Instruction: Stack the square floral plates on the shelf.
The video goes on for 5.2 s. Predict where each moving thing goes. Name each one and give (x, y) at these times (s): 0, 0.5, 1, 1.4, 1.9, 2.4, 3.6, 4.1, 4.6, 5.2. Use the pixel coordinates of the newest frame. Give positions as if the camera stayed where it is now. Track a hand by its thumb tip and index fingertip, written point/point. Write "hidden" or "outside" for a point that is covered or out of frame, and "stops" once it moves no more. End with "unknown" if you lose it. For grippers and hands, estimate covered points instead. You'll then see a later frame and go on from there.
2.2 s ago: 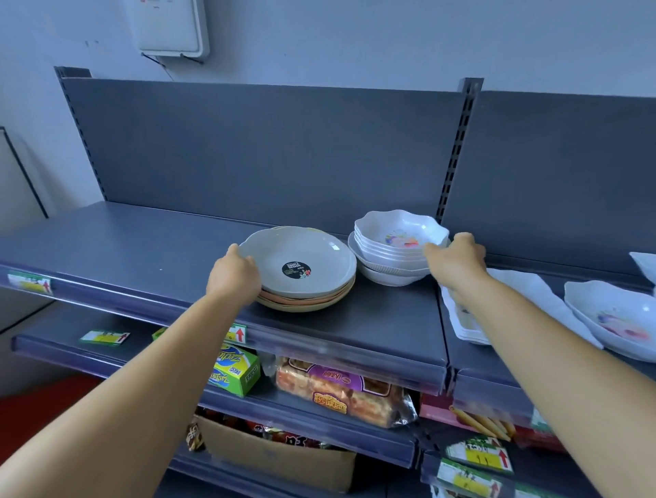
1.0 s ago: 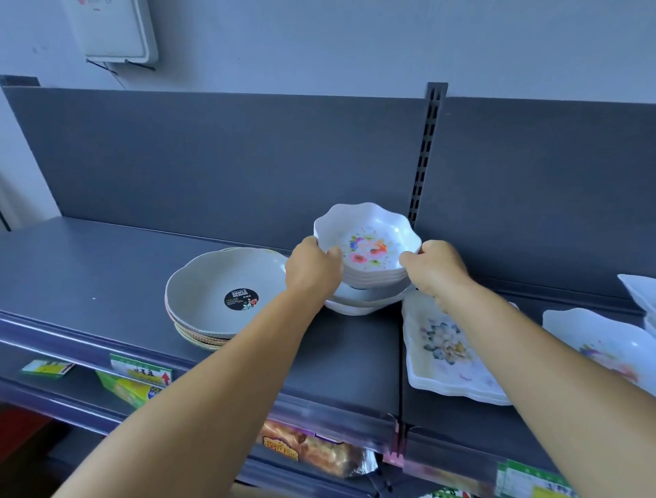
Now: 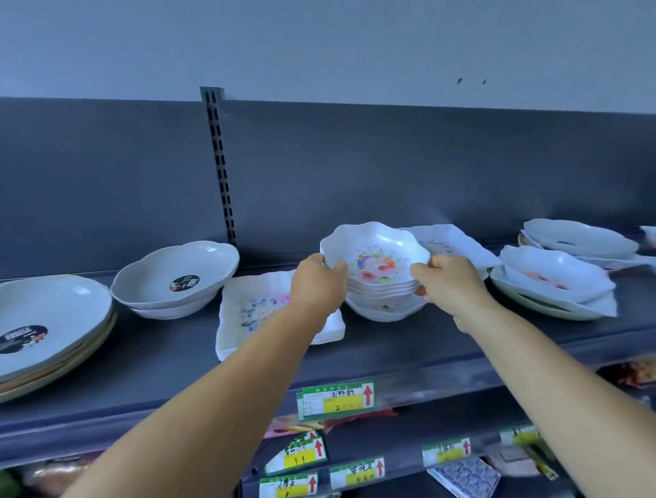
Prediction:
stack of scalloped floral bowls: (375, 260) (388, 274) (388, 275) (387, 272) (383, 277) (390, 277) (376, 277) stops
square floral plate: (449, 246) (449, 246) (449, 246) (449, 246) (449, 246) (449, 246) (450, 244) (440, 216) (324, 243) (283, 304)
left hand: (338, 265)/(332, 276) (351, 278)/(349, 286) (340, 275)/(343, 277) (336, 274)/(336, 264) (332, 272)/(340, 272) (362, 260)/(358, 253) (435, 256)/(438, 260) (425, 223)/(411, 207) (267, 263)/(283, 267) (204, 326)/(225, 315)
right hand: (413, 270)/(416, 282) (421, 279)/(426, 286) (420, 276)/(438, 287) (422, 268)/(444, 275) (424, 280)/(428, 291) (440, 266)/(444, 256) (509, 249)/(510, 246) (495, 229)/(486, 226) (387, 251)/(389, 261) (338, 308)/(347, 310)

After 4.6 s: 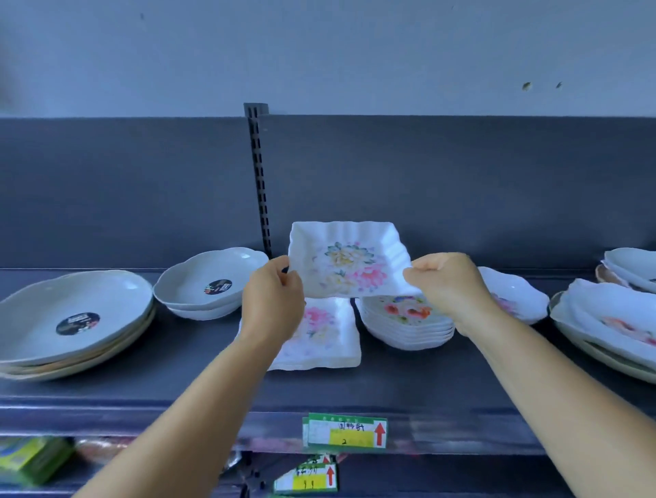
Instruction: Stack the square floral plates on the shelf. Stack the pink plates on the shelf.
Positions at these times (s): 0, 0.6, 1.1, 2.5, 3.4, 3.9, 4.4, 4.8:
square floral plate: (348, 261) (288, 324) (293, 320) (315, 324) stops
pair of grey scalloped plates: (212, 278) (212, 278) (212, 278) (224, 278) (105, 304) (101, 307) (159, 283) (159, 283)
scalloped floral bowl: (207, 312) (207, 312) (207, 312) (207, 312) (207, 312) (207, 312) (204, 285) (223, 255)
left hand: (281, 279)/(299, 284) (216, 335)/(239, 326) (229, 341)/(250, 332) (193, 305)/(193, 303) (46, 335)/(11, 331) (56, 340)/(57, 345) (92, 332)/(90, 336) (136, 311)/(145, 298)
right hand: (413, 277)/(417, 287) (353, 333)/(361, 337) (366, 337)/(361, 341) (253, 289)/(250, 287) (136, 304)/(136, 311) (141, 302)/(151, 321) (228, 296)/(218, 307) (238, 277)/(236, 296)

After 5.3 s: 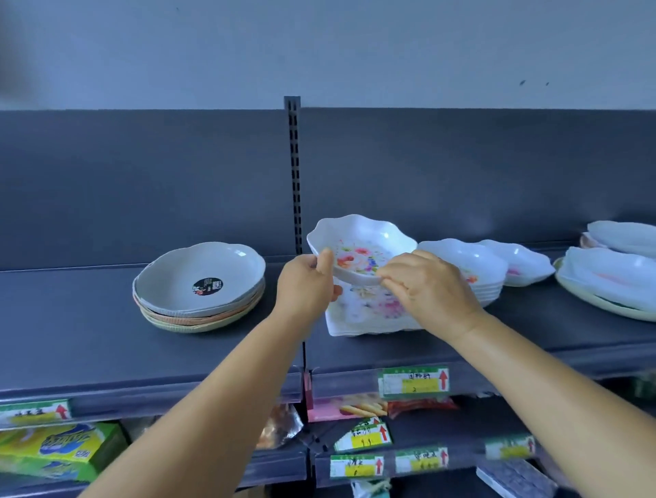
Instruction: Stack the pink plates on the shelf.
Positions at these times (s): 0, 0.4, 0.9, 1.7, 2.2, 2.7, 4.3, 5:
scalloped floral bowl: (361, 249) (452, 241) (471, 256) (460, 262) (441, 265) (441, 265) hidden hidden
scalloped bowl with pink flowers: (518, 263) (518, 263) (518, 263) (518, 263) (518, 263) (525, 256) (490, 248) (504, 255)
left hand: (325, 252)/(337, 275) (409, 258)/(418, 263) (428, 271)/(436, 268) (426, 264)/(432, 268) (536, 247)/(525, 246) (538, 264)/(525, 278) (454, 259)/(432, 259) (477, 254)/(454, 248)
right hand: (387, 283)/(386, 288) (481, 272)/(477, 274) (508, 267)/(504, 276) (521, 263)/(522, 278) (551, 242)/(535, 238) (590, 247)/(602, 248) (525, 238)/(515, 254) (593, 259)/(582, 264)

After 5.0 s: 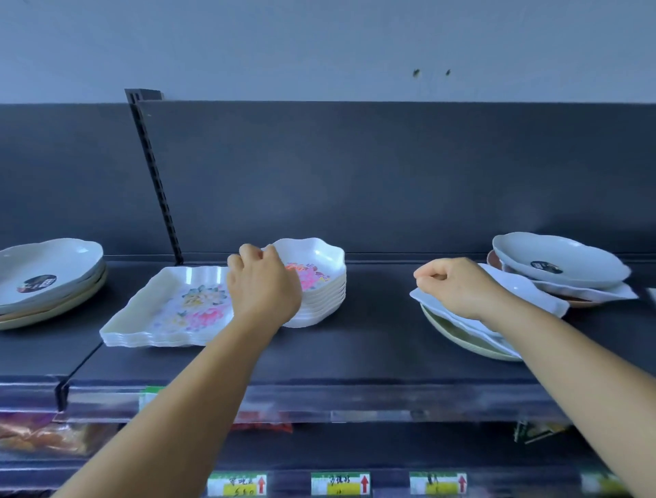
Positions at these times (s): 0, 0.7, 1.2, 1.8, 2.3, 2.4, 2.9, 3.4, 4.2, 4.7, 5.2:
scalloped floral bowl: (518, 291) (518, 291) (504, 300) (476, 273) (458, 246) (445, 238) (310, 249) (293, 260) (296, 263) (306, 263) (306, 263)
square floral plate: (477, 324) (477, 324) (477, 324) (562, 320) (556, 290) (548, 278) (459, 237) (417, 226) (389, 230) (273, 226) (149, 275)
left hand: (284, 266)/(272, 257) (444, 289)/(420, 301) (429, 292)/(434, 290) (405, 275)/(416, 279) (389, 253)/(402, 260) (373, 246)/(387, 251) (249, 267)/(262, 269) (232, 277)/(242, 275) (305, 267)/(282, 287) (213, 251)/(219, 270) (81, 284)/(82, 298)
right hand: (427, 279)/(428, 283) (555, 291)/(555, 278) (571, 302)/(562, 310) (555, 305)/(562, 321) (567, 280)/(556, 287) (561, 274)/(551, 278) (509, 249)/(497, 252) (478, 240)/(470, 242) (448, 239)/(434, 243) (347, 236)/(335, 243) (222, 285)/(221, 300)

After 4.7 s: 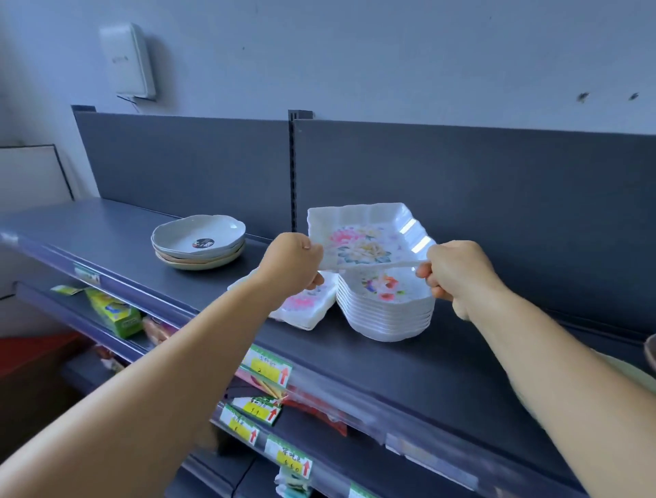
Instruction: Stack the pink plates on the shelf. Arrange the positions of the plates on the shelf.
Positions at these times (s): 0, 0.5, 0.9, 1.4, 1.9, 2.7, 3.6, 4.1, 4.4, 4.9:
square floral plate: (367, 237) (278, 258) (288, 281) (294, 279) (307, 278) stops
grey scalloped plate: outside outside outside outside outside outside outside outside outside (611, 377)
left hand: (314, 247)/(314, 264) (224, 250)/(222, 259) (239, 270)/(233, 277) (249, 274)/(238, 275) (284, 269)/(287, 267) (511, 379)/(508, 341) outside/(629, 359) outside outside (537, 360)/(536, 358)
right hand: (440, 263)/(424, 266) (315, 278)/(311, 290) unknown

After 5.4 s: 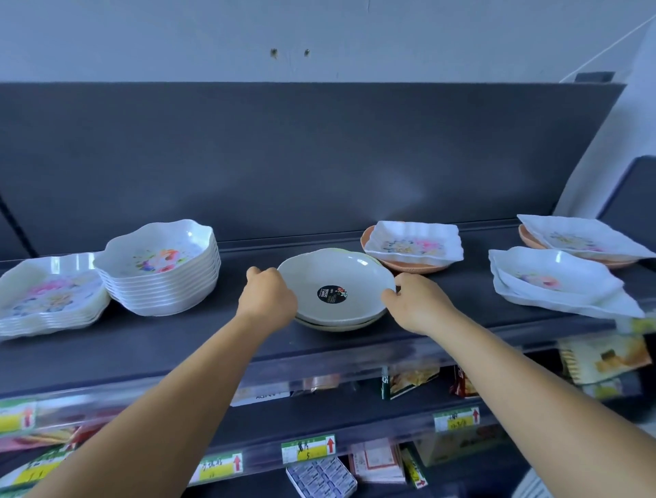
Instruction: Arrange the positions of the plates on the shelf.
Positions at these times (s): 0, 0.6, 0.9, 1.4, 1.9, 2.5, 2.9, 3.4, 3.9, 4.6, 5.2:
scalloped floral bowl: (554, 276) (554, 276) (554, 276) (554, 276) (552, 274) (527, 247) (485, 217) (423, 199) (397, 208) (399, 218) (366, 211)
square floral plate: (566, 305) (566, 305) (566, 305) (566, 305) (566, 305) (553, 289) (554, 257) (472, 227) (431, 237) (431, 242) (410, 238)
square floral plate: (414, 243) (414, 243) (414, 243) (414, 243) (414, 243) (414, 243) (414, 243) (414, 243) (414, 243) (412, 258) (398, 255)
left hand: (277, 293)/(279, 294) (378, 268)/(376, 245) (439, 268)/(438, 253) (507, 256)/(501, 263) (514, 265)/(503, 265) (464, 242)/(472, 241) (425, 224)/(435, 221) (371, 206)/(382, 203) (346, 216)/(357, 217) (349, 224)/(359, 224) (312, 221)/(326, 218)
right hand: (389, 289)/(403, 303) (427, 276)/(433, 277) (514, 274)/(518, 265) (602, 277)/(610, 278) (604, 271)/(618, 275) (597, 290)/(604, 300) (607, 262)/(605, 270) (507, 229)/(498, 238) (465, 229)/(462, 241) (458, 249)/(449, 250) (443, 239)/(429, 227)

